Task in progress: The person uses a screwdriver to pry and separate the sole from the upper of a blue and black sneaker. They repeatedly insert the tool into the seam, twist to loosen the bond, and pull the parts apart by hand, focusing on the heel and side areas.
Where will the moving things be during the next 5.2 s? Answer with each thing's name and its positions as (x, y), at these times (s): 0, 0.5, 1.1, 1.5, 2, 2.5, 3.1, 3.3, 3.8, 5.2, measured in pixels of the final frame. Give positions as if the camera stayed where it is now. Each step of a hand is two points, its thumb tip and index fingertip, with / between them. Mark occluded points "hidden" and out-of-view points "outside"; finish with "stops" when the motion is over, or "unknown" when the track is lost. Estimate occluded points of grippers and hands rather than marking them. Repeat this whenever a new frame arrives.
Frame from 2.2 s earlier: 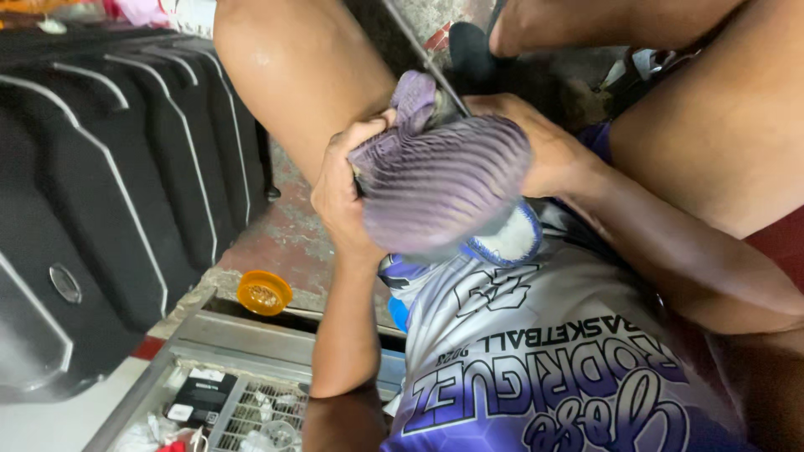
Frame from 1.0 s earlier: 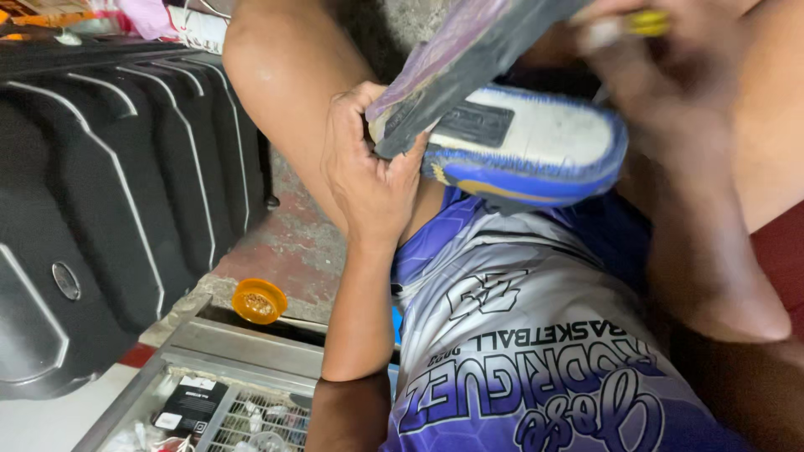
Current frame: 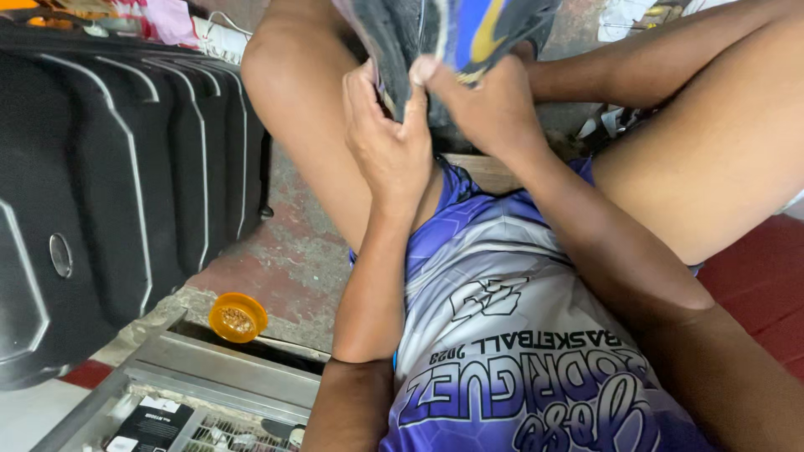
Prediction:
blue and black sneaker with peeling purple sole: (452, 38) (471, 55) (501, 99) (496, 67) (497, 69) (432, 59) (462, 122) (466, 131) (457, 127) (477, 128)
left hand: (420, 74)/(390, 65) (410, 89)/(384, 73) (383, 59)/(413, 65) (429, 59)/(391, 39) (428, 15)/(388, 30) (376, 16)/(361, 33) (452, 66)/(409, 44) (454, 77)/(418, 55) (387, 18)/(408, 25) (453, 84)/(425, 69)
right hand: (421, 70)/(437, 62) (430, 105)/(446, 131) (440, 145)/(457, 163) (443, 119)/(449, 119) (448, 112)/(465, 101) (432, 199)/(454, 205) (475, 108)/(468, 105) (453, 127)/(440, 128) (446, 129)/(449, 123) (462, 129)/(475, 130)

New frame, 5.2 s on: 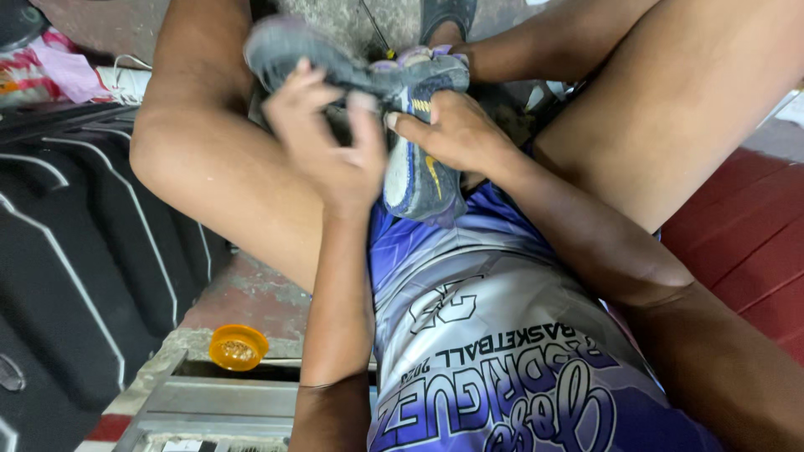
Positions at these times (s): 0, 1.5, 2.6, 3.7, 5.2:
blue and black sneaker with peeling purple sole: (408, 126) (409, 163) (394, 169) (404, 117) (402, 140)
left hand: (365, 89)/(330, 79) (376, 32)/(366, 61) (321, 64)/(305, 61) (381, 139)/(331, 101) (382, 113)/(357, 64)
right hand: (397, 127)/(414, 123) (389, 155)/(407, 146) (397, 179)/(397, 163) (387, 157)/(404, 116) (397, 129)/(422, 119)

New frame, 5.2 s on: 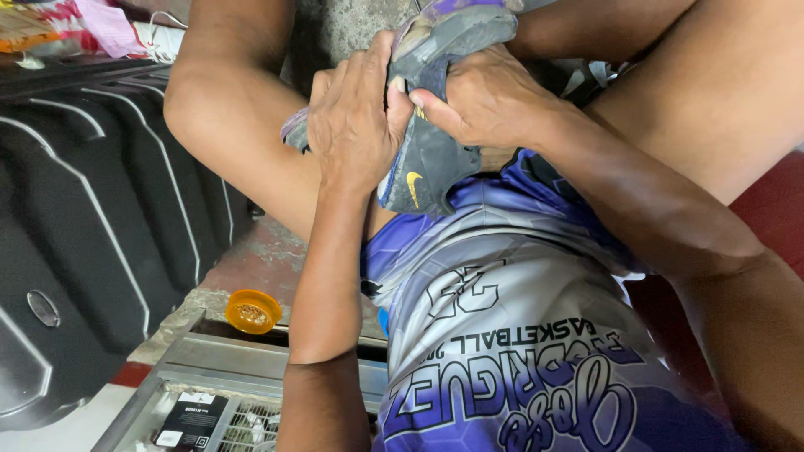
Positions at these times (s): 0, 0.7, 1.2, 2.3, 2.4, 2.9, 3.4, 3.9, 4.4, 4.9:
blue and black sneaker with peeling purple sole: (425, 113) (410, 99) (387, 35) outside outside (384, 7) (384, 9) (392, 11) (390, 19) (395, 20)
screwdriver with yellow and black handle: (404, 19) (404, 19) (404, 19) (404, 19) (404, 19) outside outside outside outside outside
left hand: (406, 83)/(386, 30) (403, 60)/outside outside outside outside (410, 15)/(366, 23) (408, 9)/(357, 23) (415, 20)/(361, 28) (417, 20)/(372, 40) (423, 20)/(378, 22)
right hand: (420, 102)/(447, 94) (496, 4)/(526, 29) (426, 43)/(417, 34) outside/(434, 0) (443, 3)/(443, 10) (432, 80)/(446, 50) (458, 70)/(469, 64) (453, 78)/(452, 69) (449, 69)/(446, 59) (446, 80)/(444, 71)

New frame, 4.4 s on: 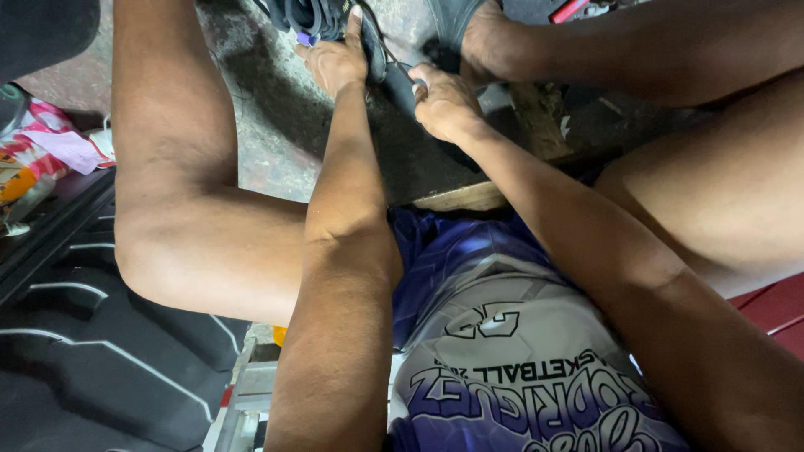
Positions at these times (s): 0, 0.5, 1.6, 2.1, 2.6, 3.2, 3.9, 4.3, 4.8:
blue and black sneaker with peeling purple sole: (329, 23) (335, 26) (329, 26) (330, 35) (332, 39) (326, 25) (331, 26) (329, 28) (334, 32)
screwdriver with yellow and black handle: (407, 75) (406, 71) (408, 74) (408, 67) (404, 64) (408, 55) stops
left hand: (360, 14)/(318, 52) (366, 15)/(316, 32) (361, 14)/(314, 44) (356, 26)/(324, 57) (358, 25)/(323, 60) (352, 17)/(320, 52) (355, 14)/(305, 46) (358, 16)/(307, 49) (354, 19)/(313, 49)
right hand: (415, 82)/(409, 67) (416, 93)/(411, 79) (413, 100)/(410, 86) (416, 83)/(411, 66) (411, 85)/(406, 68) (409, 71)/(400, 55) (405, 82)/(401, 55) (403, 80)/(396, 55) (410, 75)/(402, 52)

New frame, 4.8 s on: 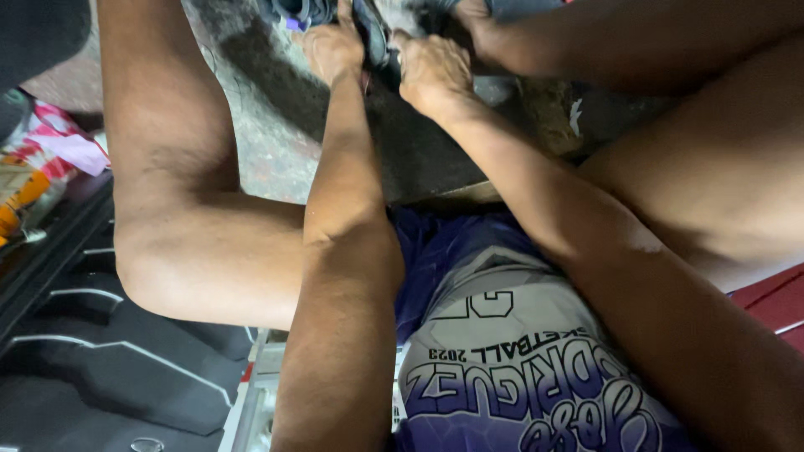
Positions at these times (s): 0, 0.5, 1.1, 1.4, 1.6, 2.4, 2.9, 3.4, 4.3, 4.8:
blue and black sneaker with peeling purple sole: (327, 15) (320, 10) (328, 13) (322, 6) (323, 6) (317, 3) (318, 0) (325, 9) (318, 13) (327, 21)
screwdriver with yellow and black handle: (392, 48) (394, 42) (395, 46) (401, 40) (398, 50) (406, 47) (392, 33) stops
left hand: outside/(307, 36) outside/(291, 31) outside/(315, 35) outside/(298, 29) outside/(294, 26) outside/(307, 25) outside/(301, 24) (345, 4)/(313, 32) outside/(299, 33) (342, 9)/(319, 34)
right hand: (405, 59)/(395, 35) (400, 50)/(392, 29) (401, 55)/(392, 31) (402, 37)/(395, 26) (407, 59)/(397, 33) (403, 35)/(393, 25) (403, 50)/(392, 21) (404, 50)/(393, 29) (395, 53)/(385, 25) (399, 45)/(390, 27)

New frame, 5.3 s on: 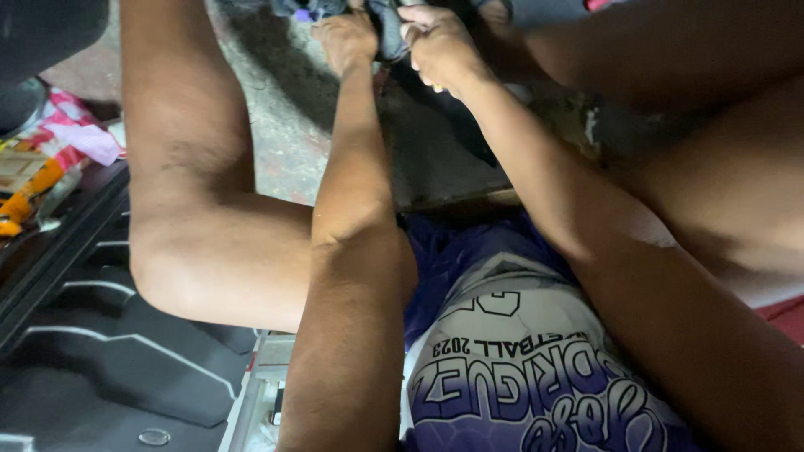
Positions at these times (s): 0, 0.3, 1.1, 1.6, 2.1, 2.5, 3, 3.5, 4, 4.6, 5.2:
blue and black sneaker with peeling purple sole: (339, 9) (330, 9) (337, 9) (346, 12) (339, 5) (341, 12) (336, 4) (340, 7) (338, 2) outside outside
screwdriver with yellow and black handle: (410, 33) (404, 29) (411, 33) (437, 48) (413, 38) (408, 34) (416, 40) (407, 18) (409, 21) (422, 43) hidden
left hand: outside/(317, 16) outside/(313, 35) outside/(326, 27) (360, 4)/(351, 25) outside/(344, 35) (361, 5)/(356, 17) outside/(333, 28) outside/(346, 30) outside/(333, 20) outside/(329, 26) outside
right hand: (405, 24)/(398, 6) (418, 44)/(404, 21) (424, 46)/(410, 18) (417, 16)/(414, 19) (428, 52)/(410, 26) (422, 50)/(406, 21) (424, 48)/(413, 16) (412, 19)/outside (409, 21)/outside outside (347, 29)/(375, 7)

